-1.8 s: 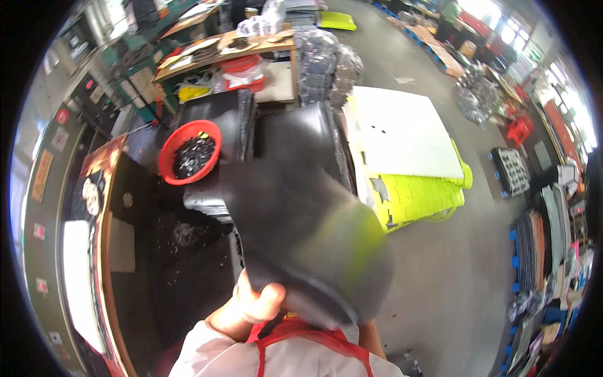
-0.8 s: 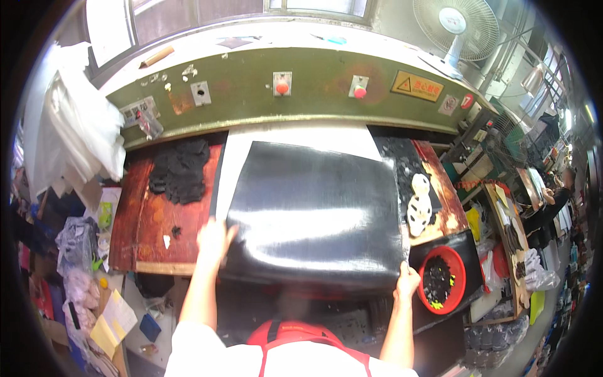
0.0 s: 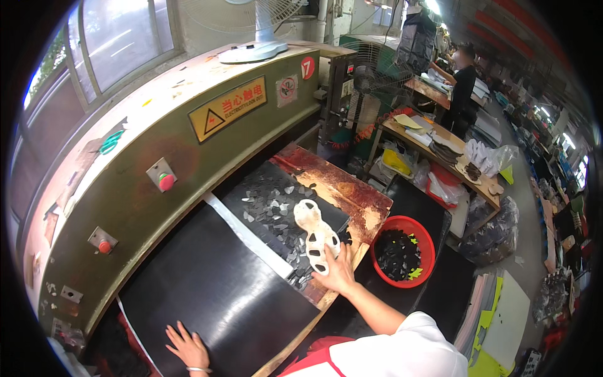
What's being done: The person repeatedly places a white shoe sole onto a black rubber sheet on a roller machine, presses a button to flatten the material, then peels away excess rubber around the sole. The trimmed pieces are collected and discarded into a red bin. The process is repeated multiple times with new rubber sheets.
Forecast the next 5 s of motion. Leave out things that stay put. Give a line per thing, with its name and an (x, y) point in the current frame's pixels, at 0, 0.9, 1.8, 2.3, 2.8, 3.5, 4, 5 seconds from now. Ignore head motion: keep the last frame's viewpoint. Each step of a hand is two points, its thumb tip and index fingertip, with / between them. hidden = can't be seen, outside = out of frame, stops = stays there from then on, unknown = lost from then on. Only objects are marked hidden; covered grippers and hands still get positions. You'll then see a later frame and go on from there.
black rubber sheet: (212, 297) (190, 294) (181, 298) (170, 283) (178, 277) stops
white sole-shaped cutting die: (317, 236) (336, 232) (181, 300) (172, 293) (172, 293) (172, 293) (161, 292) (163, 286)
reddish wooden sliding table: (316, 287) (316, 287) (316, 287) (225, 358) (178, 314) (176, 309) (171, 358) (171, 358)
white cutting board: (250, 236) (250, 236) (250, 236) (203, 323) (153, 277) stops
left hand: (194, 336)/(177, 323) (160, 316)/(156, 308) (182, 352)/(162, 345) (157, 334)/(145, 325) (148, 321)/(147, 322) (174, 334)/(173, 335) (154, 335)/(146, 329) (164, 343)/(154, 335)
right hand: (315, 274)/(327, 243) (356, 234)/(332, 231) (184, 345)/(172, 331) (190, 331)/(177, 317) (174, 181)/(200, 154) (220, 281)/(220, 281) (164, 323)/(145, 290) (188, 316)/(171, 282)

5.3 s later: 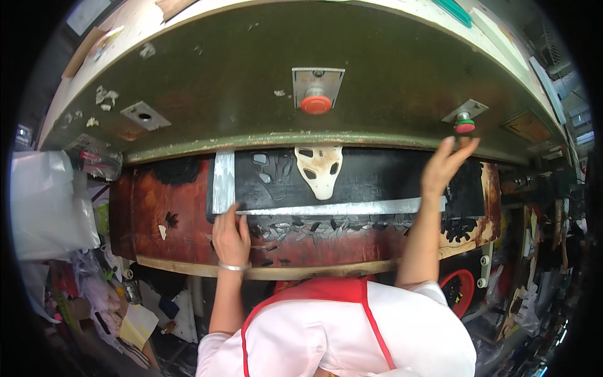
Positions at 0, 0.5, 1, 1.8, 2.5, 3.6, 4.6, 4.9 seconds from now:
black rubber sheet: (344, 176) (344, 176) (344, 176) (335, 208) (317, 192) stops
white sole-shaped cutting die: (319, 167) (319, 167) (319, 167) (354, 231) (359, 166) (359, 166) (408, 220) (395, 194)
reddish wooden sliding table: (306, 250) (316, 207) (317, 237) (311, 306) (322, 249) (388, 228) (324, 292) (324, 292)
white cutting board: (330, 208) (326, 181) (326, 181) (326, 181) (329, 211) (437, 211) stops
left hand: (245, 217)/(240, 205) (262, 208)/(261, 208) (276, 253)/(273, 251) (274, 274)/(268, 254) (257, 229)/(254, 213) (268, 254)/(262, 255) (267, 273)/(267, 252) (270, 256)/(270, 234)
right hand: (434, 135)/(465, 136) (428, 154)/(457, 150) (381, 228)/(379, 225) (362, 276)/(387, 230) (433, 137)/(467, 135) (367, 218)/(374, 208) (390, 271)/(423, 238) (379, 237)/(409, 208)

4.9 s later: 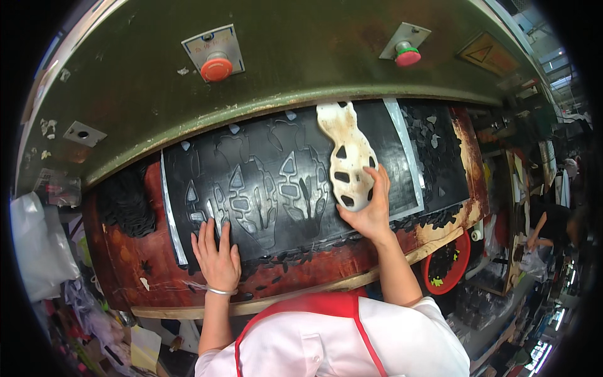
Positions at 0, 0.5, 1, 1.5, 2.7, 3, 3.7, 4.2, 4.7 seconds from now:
black rubber sheet: (281, 179) (281, 179) (281, 179) (281, 179) (285, 192) (287, 193) (283, 187) (283, 187) (284, 182)
white sole-shaped cutting die: (349, 153) (329, 123) (329, 123) (329, 123) (452, 221) (453, 230) stops
reddish wooden sliding table: (301, 270) (288, 212) (284, 190) (294, 219) (303, 290) stops
black rubber sole cutout: hidden hidden hidden hidden (369, 236) (369, 236) (283, 135) hidden hidden
left hand: (231, 245)/(225, 223) (234, 215)/(230, 202) (232, 203)/(232, 202) (252, 251)/(248, 253) (300, 285)/(302, 266) (353, 276)/(371, 266) (255, 107)/(275, 110) (329, 292)/(337, 280) (313, 251)/(318, 250)
right hand: (342, 203)/(366, 165) (379, 60)/(431, 56) (347, 142)/(368, 128) (359, 183)/(364, 175) (432, 246)/(457, 230) (422, 247)/(434, 240) (354, 253)/(348, 262) (354, 271)/(336, 284) (314, 267)/(309, 276)

